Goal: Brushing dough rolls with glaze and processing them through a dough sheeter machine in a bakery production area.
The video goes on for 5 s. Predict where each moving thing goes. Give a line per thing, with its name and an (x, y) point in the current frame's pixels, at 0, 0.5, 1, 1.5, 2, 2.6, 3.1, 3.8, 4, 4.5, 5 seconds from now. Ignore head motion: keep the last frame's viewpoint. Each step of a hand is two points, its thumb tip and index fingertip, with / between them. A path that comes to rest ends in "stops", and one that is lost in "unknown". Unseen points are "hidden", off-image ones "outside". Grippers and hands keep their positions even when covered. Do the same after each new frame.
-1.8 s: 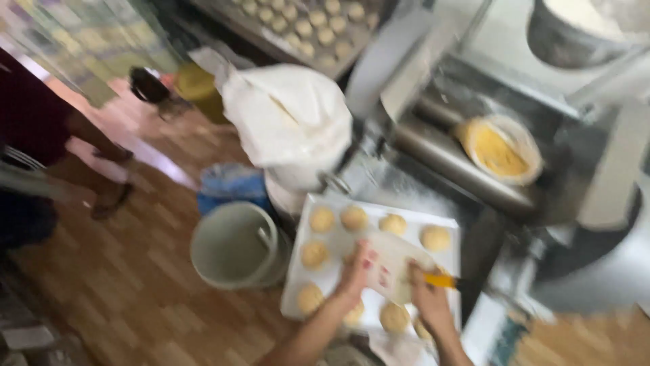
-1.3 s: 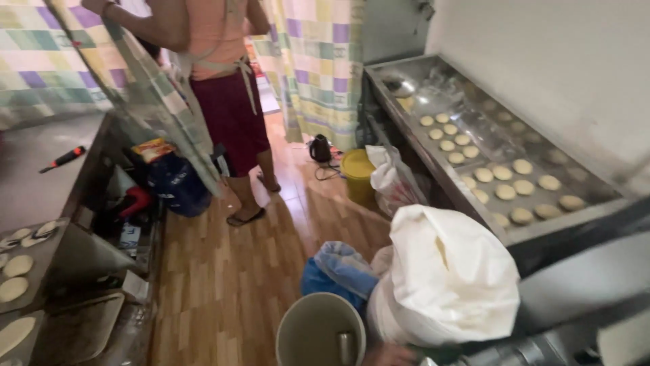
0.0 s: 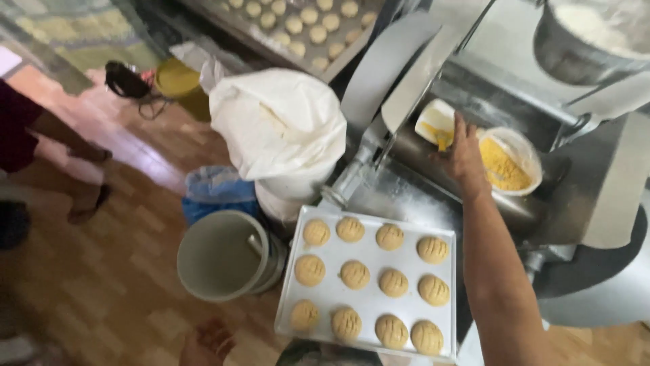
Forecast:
scored dough roll: (316, 232) (316, 232) (316, 232) (320, 238) (300, 230) (330, 237) (369, 223) (466, 168) (486, 158) (521, 171) (512, 170)
scored dough roll: (350, 229) (350, 229) (350, 229) (347, 233) (364, 240) (499, 143) (494, 154) (495, 153) (496, 153) (592, 155) (591, 163)
left hand: (190, 326)/(214, 320) (259, 310)/(269, 311) (325, 245)/(318, 212) (323, 246)/(317, 223) (320, 229)/(309, 223) (329, 223)/(343, 222) (373, 212)/(376, 200) (482, 174)/(474, 146) (500, 165)/(496, 134) (523, 176)/(533, 159) (513, 176)/(525, 163)
right hand: (430, 156)/(458, 111) (461, 239)/(460, 255) (348, 247)/(354, 223) (338, 244)/(348, 219) (361, 233)/(367, 232) (501, 146)/(503, 135) (485, 157)/(496, 142) (492, 161)/(498, 148) (491, 162)/(502, 145) (592, 150)/(610, 140) (605, 158)/(613, 150)

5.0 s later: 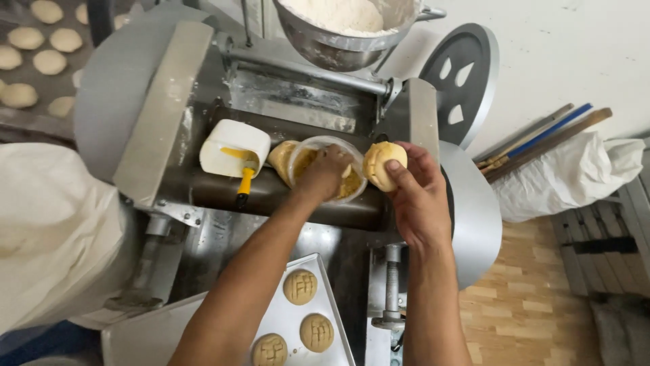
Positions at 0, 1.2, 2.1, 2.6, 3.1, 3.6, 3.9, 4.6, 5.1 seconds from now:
scored dough roll: (343, 169) (143, 353) (141, 344) stops
scored dough roll: (385, 165) (202, 319) (187, 327) stops
scored dough roll: outside outside outside outside outside (230, 283) (262, 217) (338, 163) (333, 166)
scored dough roll: outside outside outside outside (313, 222) (309, 156) (330, 158) (398, 163) (388, 183)
left hand: (344, 178)/(350, 159) (135, 342)/(137, 325) outside outside outside (206, 284)/(223, 262) (255, 214)/(247, 190) (345, 167)/(341, 154) (335, 161)/(333, 146)
right hand: (390, 162)/(398, 145) (199, 301)/(203, 294) (198, 365)/(193, 342) outside (295, 232)/(312, 217) (300, 165)/(309, 145) (308, 173)/(314, 154) (422, 162)/(411, 136) (420, 184)/(405, 155)

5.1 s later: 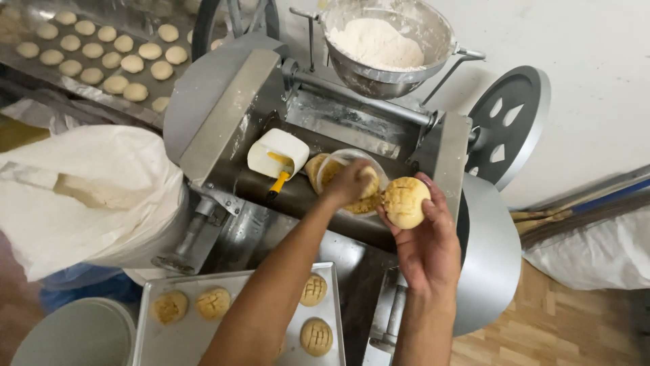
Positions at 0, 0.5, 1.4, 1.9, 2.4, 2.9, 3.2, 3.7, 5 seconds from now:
scored dough roll: (367, 182) (295, 232) (289, 215) (382, 185) (351, 171) (347, 172) (352, 180) (206, 319) (196, 338)
scored dough roll: (406, 201) (363, 244) (321, 317) (375, 312) (360, 301) (353, 305) (350, 312) (281, 342) (227, 336)
left hand: (369, 178)/(370, 164) (280, 217)/(296, 215) (286, 216)/(290, 190) (375, 194)/(391, 178) (349, 186)/(365, 170) (341, 188)/(361, 173) (346, 177)/(351, 161) (184, 313)/(193, 300) (197, 362)/(171, 328)
right hand: (431, 204)/(424, 177) (376, 249)/(360, 236) (332, 312)/(319, 302) (397, 301)/(387, 295) (378, 285)/(370, 283) (374, 292)/(366, 287) (371, 303)/(358, 297) (276, 337)/(273, 318) (206, 362)/(219, 320)

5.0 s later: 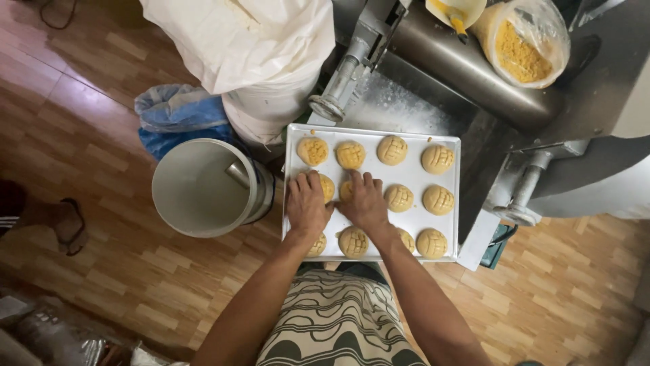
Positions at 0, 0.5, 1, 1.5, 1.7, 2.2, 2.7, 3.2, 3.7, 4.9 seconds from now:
left hand: (331, 205)/(313, 173) (330, 207)/(309, 176) (329, 206)/(328, 187) (331, 198)/(315, 167) (327, 169)/(311, 130) (330, 168)/(324, 147) (333, 160)/(318, 128) (249, 182)/(245, 181) (232, 221)/(229, 219) (224, 246)/(224, 242)
right hand: (339, 207)/(352, 174) (346, 210)/(351, 178) (348, 209)/(350, 185) (350, 193)/(356, 168) (342, 174)/(346, 140) (343, 169)/(345, 143) (351, 163)/(352, 132) (335, 175)/(338, 164) (356, 181)/(357, 174) (339, 163)/(338, 152)

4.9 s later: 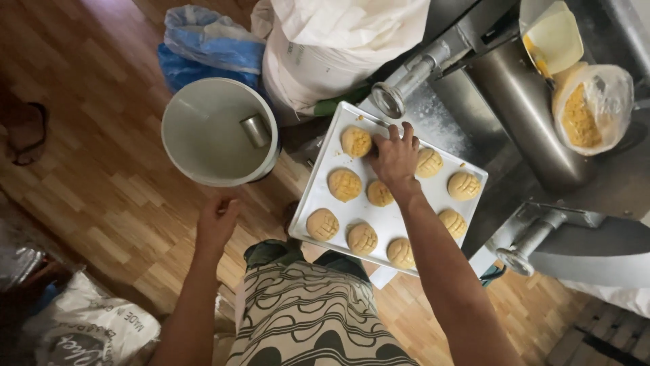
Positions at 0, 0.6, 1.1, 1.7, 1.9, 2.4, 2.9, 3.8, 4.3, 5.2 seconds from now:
scored dough roll: (322, 224) (322, 224) (322, 224) (322, 224) (322, 224) (322, 224) (322, 224) (313, 217) (360, 220) (524, 154)
scored dough roll: (362, 238) (362, 238) (362, 238) (362, 238) (362, 238) (362, 238) (362, 238) (387, 250) (477, 250) (587, 109)
left hand: (237, 199)/(235, 195) (234, 207)/(233, 203) (244, 203)/(240, 198) (224, 224)/(222, 220) (227, 227)/(225, 223) (241, 214)/(237, 209) (333, 247)/(333, 213) (333, 230)/(324, 212) (363, 206)/(370, 208) (534, 149)/(535, 146)
right hand: (373, 155)/(377, 144) (377, 150)/(380, 146) (353, 180)/(355, 174) (355, 112)/(364, 114) (351, 142)/(358, 141) (349, 189)/(359, 191) (349, 262)/(363, 227) (377, 251)/(383, 238) (505, 238)/(485, 230) (578, 114)/(607, 99)

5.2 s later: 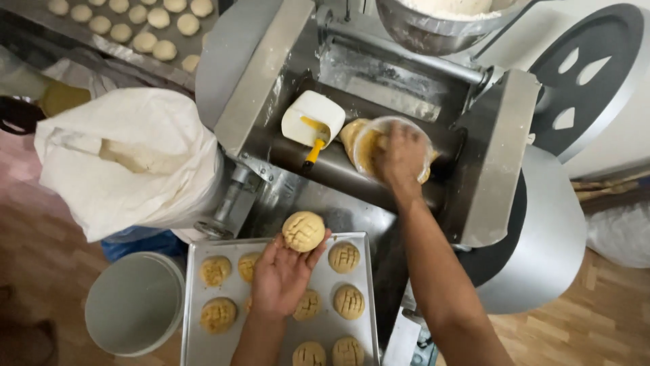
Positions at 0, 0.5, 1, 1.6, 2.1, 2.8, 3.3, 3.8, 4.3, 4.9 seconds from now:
scored dough roll: (303, 231) (346, 167) (396, 152) (400, 142) (367, 166) (177, 332) (224, 343) (210, 345) (201, 348) (201, 348)
scored dough roll: (388, 144) (413, 146) (477, 167) (473, 181) (449, 210) (262, 346) (251, 345) (256, 342) (233, 361) hidden
left hand: (279, 235)/(302, 222) (332, 169)/(333, 147) (403, 164)/(403, 141) (405, 158)/(408, 135) (358, 156)/(368, 146) (163, 326)/(173, 311) (223, 331)/(229, 326) (207, 340)/(211, 327) outside/(237, 360) (308, 305)/(319, 288)
right hand: (381, 153)/(392, 131) (427, 135)/(428, 135) (507, 163)/(501, 150) (503, 177)/(500, 164) (478, 205)/(465, 197) (271, 328)/(259, 328) (244, 332)/(255, 325) (260, 334)/(261, 324) (300, 356)/(301, 330) (313, 365)/(314, 337)

